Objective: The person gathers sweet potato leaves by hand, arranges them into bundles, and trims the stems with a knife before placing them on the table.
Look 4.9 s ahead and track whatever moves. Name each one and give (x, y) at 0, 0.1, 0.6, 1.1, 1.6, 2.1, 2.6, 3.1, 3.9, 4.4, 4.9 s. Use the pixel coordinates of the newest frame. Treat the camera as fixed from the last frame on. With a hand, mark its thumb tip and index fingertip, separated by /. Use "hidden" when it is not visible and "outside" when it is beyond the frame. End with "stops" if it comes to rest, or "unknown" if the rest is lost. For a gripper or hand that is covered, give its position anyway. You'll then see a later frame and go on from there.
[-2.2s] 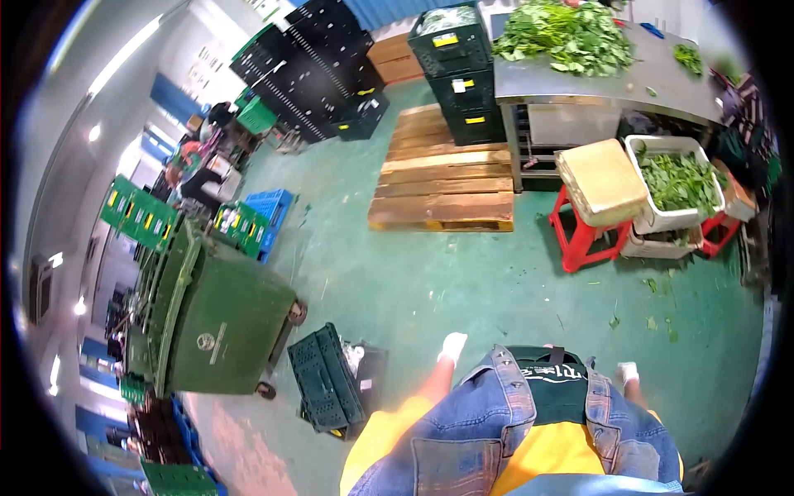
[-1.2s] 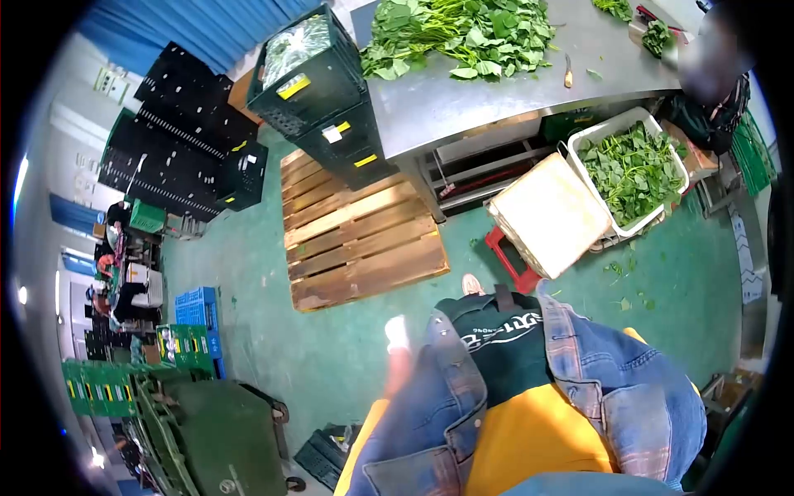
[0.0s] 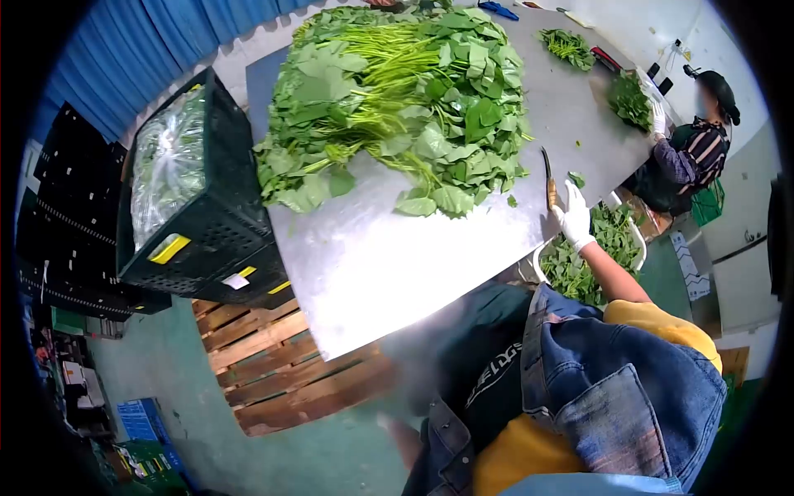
curved knife with wooden handle: (550, 181) (550, 181) (545, 178) (541, 181) (572, 192) (391, 291) (358, 291) stops
large pile of sweet potato leaves: (397, 105) (397, 105) (397, 105) (397, 105) (397, 105) (397, 105) (394, 98) (399, 88) (402, 95) (414, 96) (414, 96)
left hand: (377, 405)/(383, 404) (364, 388)/(370, 386) (347, 393)/(347, 393) (375, 292)/(356, 299) (416, 288)/(400, 285) (405, 289)/(410, 287) (380, 299)/(358, 306) (380, 329)/(353, 333) (421, 220)/(401, 200) (466, 176)/(454, 152) (460, 253)/(447, 239)
right hand: (555, 211)/(567, 185) (547, 202)/(561, 172) (543, 210)/(541, 190) (554, 201)/(553, 189) (578, 225)/(575, 208) (441, 279)/(424, 249) (453, 157)/(436, 126) (467, 142)/(445, 126) (526, 115)/(511, 99) (475, 71)/(448, 43) (493, 73)/(479, 63)

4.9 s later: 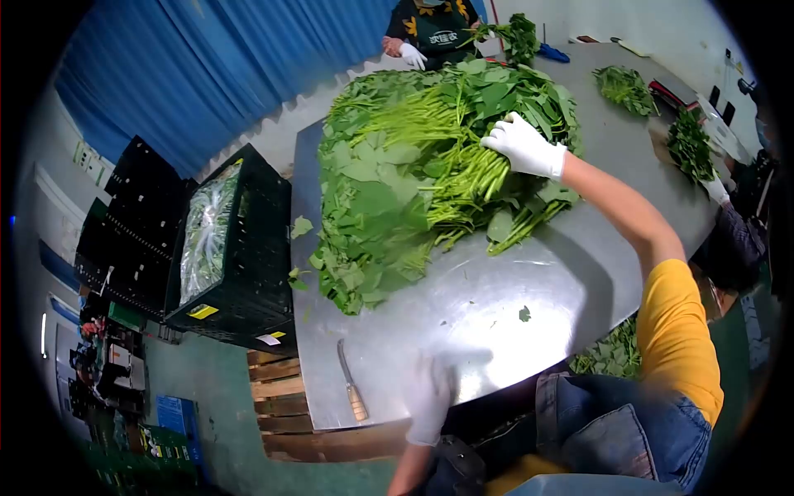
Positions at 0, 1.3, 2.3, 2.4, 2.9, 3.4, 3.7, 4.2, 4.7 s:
bunch of sweet potato stems: (496, 143) (529, 222) (455, 272) (456, 276) (425, 304) (351, 344) (344, 350) (374, 304) (418, 289)
left hand: (449, 369)/(436, 355) (475, 370)/(471, 362) (492, 289)/(494, 294) (492, 290)/(495, 296) (447, 309)/(451, 303) (374, 350)/(380, 341) (363, 352)/(361, 347) (409, 309)/(406, 296) (458, 317)/(453, 314)
right hand: (507, 157)/(487, 147) (532, 293)/(525, 294) (534, 323)/(534, 318) (540, 320)/(540, 316) (587, 291)/(563, 284) (452, 268)/(442, 260) (454, 343)/(441, 349) (469, 347)/(460, 350) (475, 314)/(467, 310)

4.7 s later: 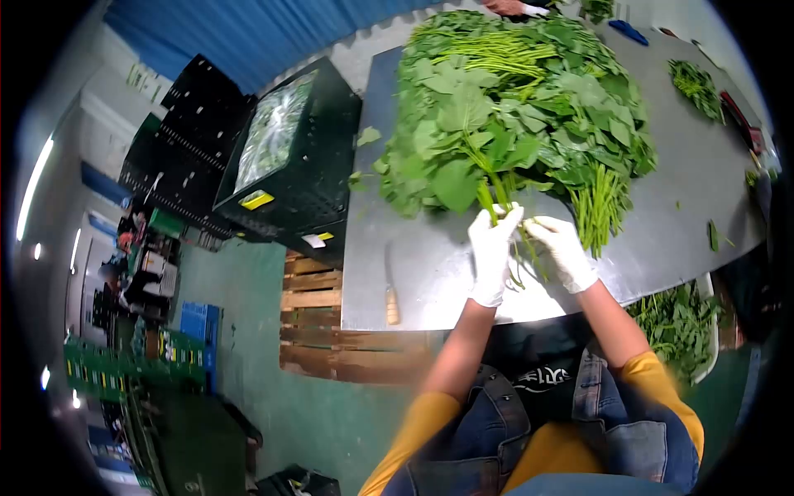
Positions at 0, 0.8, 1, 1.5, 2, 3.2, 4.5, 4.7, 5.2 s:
bunch of sweet potato stems: (484, 186) (515, 181) (527, 182) (573, 199) (535, 201) (492, 201) (521, 212) (530, 214) (488, 211)
left hand: (518, 215)/(513, 211) (546, 211)/(544, 210) (562, 218)/(561, 214) (594, 236)/(593, 229) (557, 203)/(555, 207) (495, 209)/(505, 205) (566, 228)/(566, 221) (563, 229)/(566, 227) (507, 206)/(512, 200)
right hand: (530, 226)/(523, 222) (591, 249)/(558, 263) (573, 230)/(548, 228) (626, 239)/(601, 230) (669, 275)/(664, 275) (550, 285)/(540, 294) (564, 248)/(566, 238) (569, 249)/(563, 250) (697, 263)/(678, 247)

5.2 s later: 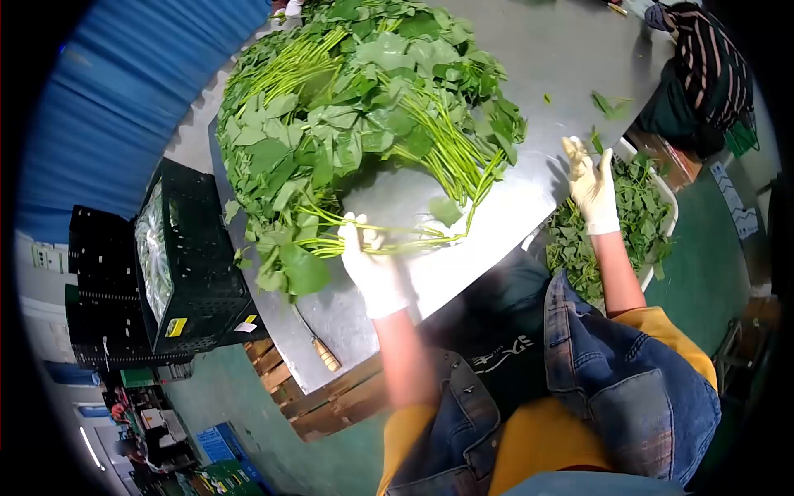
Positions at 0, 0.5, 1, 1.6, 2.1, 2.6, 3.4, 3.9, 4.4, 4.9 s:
bunch of sweet potato stems: (335, 238) (357, 226) (391, 187) (363, 203) (392, 195) (337, 228) (328, 251) (320, 253) (338, 216) (325, 224)
left hand: (349, 223)/(354, 212) (394, 212)/(394, 208) (439, 192)/(433, 187) (400, 203)/(391, 198) (426, 200)/(420, 199) (357, 216)/(362, 220) (351, 232)/(360, 224) (347, 230)/(346, 221) (375, 205)/(370, 196) (370, 209)/(369, 209)
right hand: (594, 150)/(562, 146) (487, 187)/(495, 196) (454, 217)/(468, 213) (475, 193)/(467, 201) (451, 205)/(440, 201) (516, 194)/(508, 165) (494, 146)/(486, 148) (453, 199)/(443, 207) (437, 233)/(428, 223) (471, 160)/(464, 167)

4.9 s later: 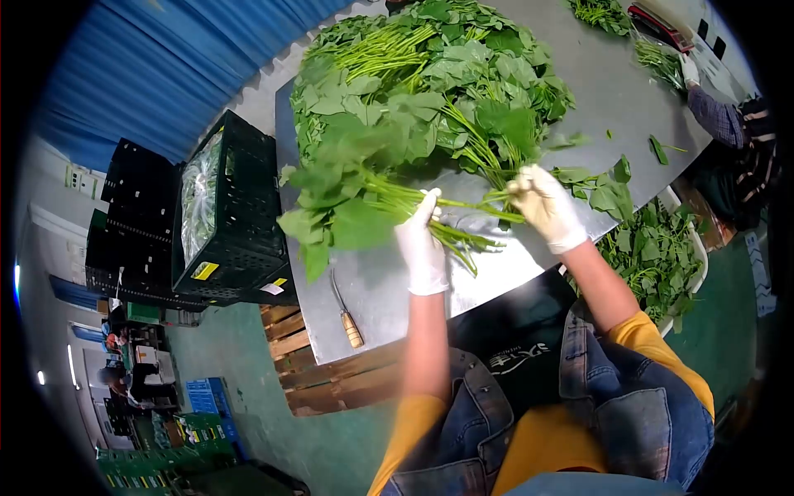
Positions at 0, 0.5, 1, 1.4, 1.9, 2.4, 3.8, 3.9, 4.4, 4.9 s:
bunch of sweet potato stems: (391, 201) (379, 205) (348, 215) (367, 216) (377, 215) (392, 210) (411, 218) (414, 215) (369, 220) (374, 229)
left hand: (437, 196)/(435, 197) (406, 207)/(402, 195) (375, 211)/(372, 205) (375, 210)/(380, 204) (401, 210)/(400, 208) (422, 209)/(419, 203) (457, 217)/(451, 205) (458, 212)/(450, 202) (408, 209)/(404, 201) (395, 219)/(397, 212)
right hand: (537, 172)/(529, 177) (514, 216)/(500, 239) (597, 206)/(591, 204) (557, 180)/(539, 187) (548, 163)/(543, 171) (501, 210)/(496, 212) (464, 228)/(458, 216) (469, 218)/(461, 208) (663, 197)/(650, 187) (489, 204)/(510, 205)

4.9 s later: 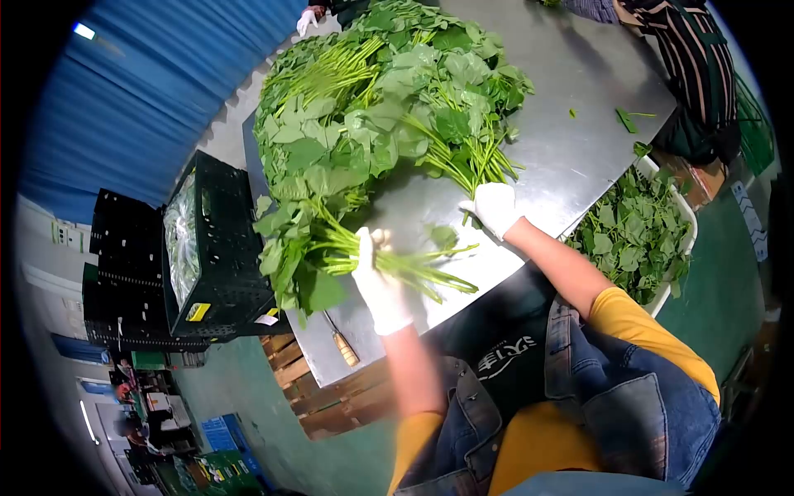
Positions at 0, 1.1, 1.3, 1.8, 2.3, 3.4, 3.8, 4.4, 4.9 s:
bunch of sweet potato stems: (345, 250) (393, 217) (394, 214) (405, 213) (428, 206) (360, 233) (336, 262) (356, 230) (386, 208)
left hand: (362, 238)/(365, 231) (432, 226)/(430, 223) (433, 221)/(425, 214) (445, 221)/(433, 215) (472, 214)/(458, 203) (383, 225)/(379, 214) (357, 251)/(360, 237) (389, 222)/(387, 213) (432, 220)/(428, 212)
right hand: (458, 205)/(481, 203) (450, 239)/(450, 240) (443, 208)/(442, 201) (455, 199)/(449, 193) (486, 209)/(479, 199) (527, 208)/(521, 191) (467, 177)/(475, 178) (474, 203)/(480, 220) (445, 231)/(429, 212)

